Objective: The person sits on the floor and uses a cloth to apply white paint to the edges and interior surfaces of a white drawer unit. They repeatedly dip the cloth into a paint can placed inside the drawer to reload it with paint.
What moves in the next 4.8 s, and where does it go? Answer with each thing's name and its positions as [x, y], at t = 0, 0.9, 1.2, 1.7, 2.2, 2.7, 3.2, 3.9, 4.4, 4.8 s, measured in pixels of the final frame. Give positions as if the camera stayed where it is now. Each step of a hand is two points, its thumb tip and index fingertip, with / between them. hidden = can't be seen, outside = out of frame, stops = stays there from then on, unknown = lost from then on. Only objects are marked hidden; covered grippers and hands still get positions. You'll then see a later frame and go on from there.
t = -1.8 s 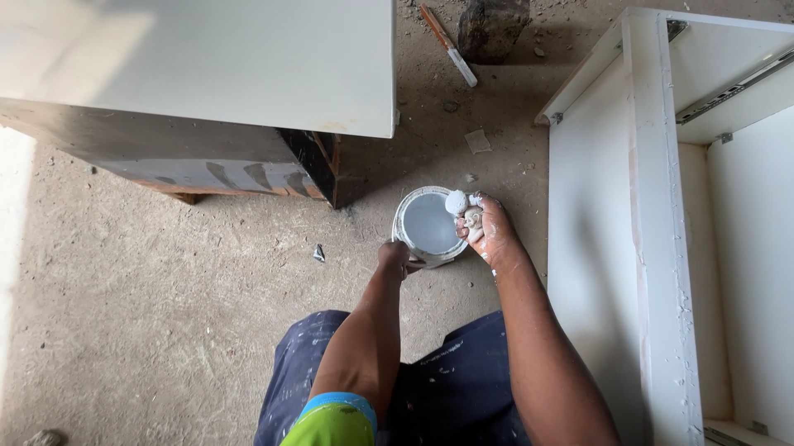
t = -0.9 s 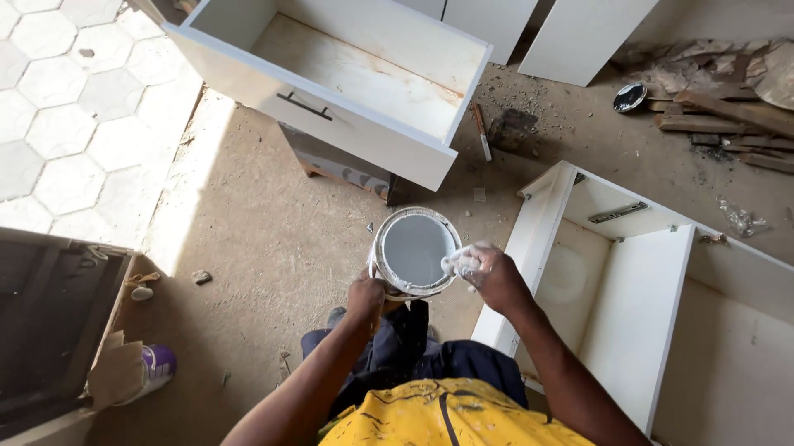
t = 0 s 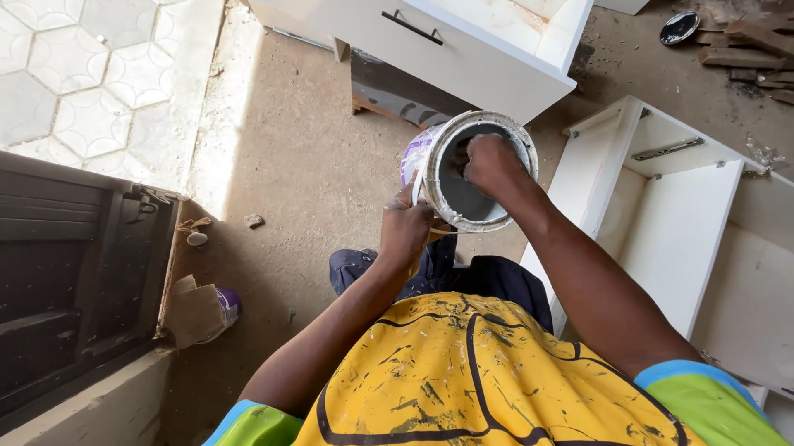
white paint can with purple label: [471, 171] [439, 156] [439, 153] [442, 154] [447, 127] [451, 98] [472, 81] [439, 65] [465, 71] [473, 82]
paint-soaked white cloth: [459, 156] [456, 165] [447, 170] [455, 177] [470, 152] [473, 155] [488, 134] [492, 74] [535, 72] [551, 78]
left hand: [429, 203]/[423, 170] [409, 196]/[407, 152] [409, 193]/[411, 152] [411, 192]/[414, 157] [415, 163]/[410, 131] [423, 132]/[414, 103] [445, 112]/[433, 83] [401, 65]/[404, 52] [430, 69]/[430, 58] [438, 79]/[441, 71]
right hand: [472, 166]/[470, 164] [456, 157]/[458, 162] [445, 172]/[448, 171] [454, 163]/[450, 170] [474, 146]/[468, 148] [474, 149]/[468, 152] [484, 127]/[486, 130] [489, 70]/[487, 67] [539, 64]/[536, 65] [558, 71]/[556, 69]

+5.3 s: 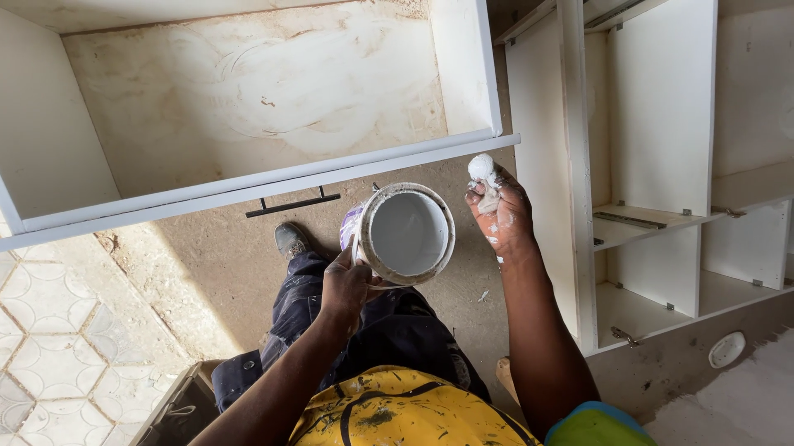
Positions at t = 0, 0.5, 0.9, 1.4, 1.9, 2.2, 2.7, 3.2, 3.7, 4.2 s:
white paint can with purple label: [402, 234] [398, 230] [395, 227] [398, 228] [389, 232] [391, 235] [324, 262] [238, 279] [214, 282] [192, 286]
paint-soaked white cloth: [484, 177] [448, 158] [470, 150] [554, 134] [405, 171] [543, 130] [387, 171] [232, 195] [302, 187] [205, 266]
left hand: [369, 271]/[357, 234] [369, 266]/[353, 230] [365, 263]/[353, 225] [363, 265]/[356, 234] [366, 267]/[363, 238] [362, 274]/[358, 242] [291, 302]/[292, 266] [204, 327]/[197, 287] [179, 332]/[176, 289] [172, 339]/[165, 293]
right hand: [490, 170]/[484, 164] [437, 154]/[442, 156] [464, 145]/[471, 146] [543, 132]/[550, 131] [401, 170]/[405, 169] [537, 127]/[542, 124] [382, 169]/[387, 169] [229, 201]/[233, 194] [295, 187]/[299, 181] [204, 275]/[206, 260]

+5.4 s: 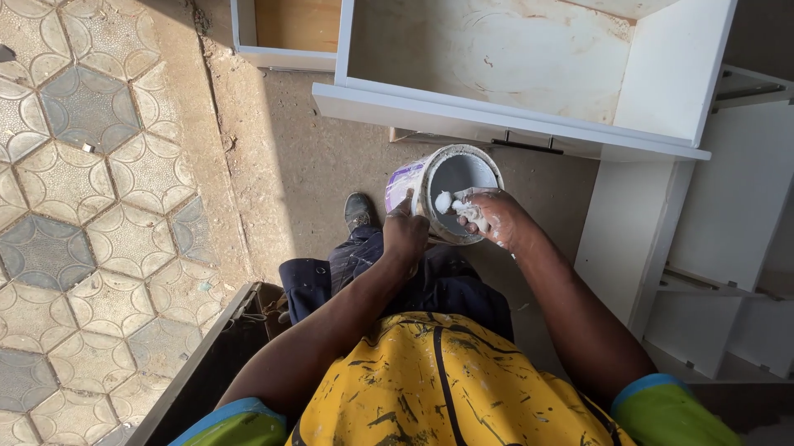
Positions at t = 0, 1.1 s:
white paint can with purple label: [448, 193] [462, 209]
paint-soaked white cloth: [454, 206] [465, 222]
left hand: [429, 222]/[418, 191] [437, 246]/[427, 205]
right hand: [459, 199]/[455, 199] [464, 203]/[468, 212]

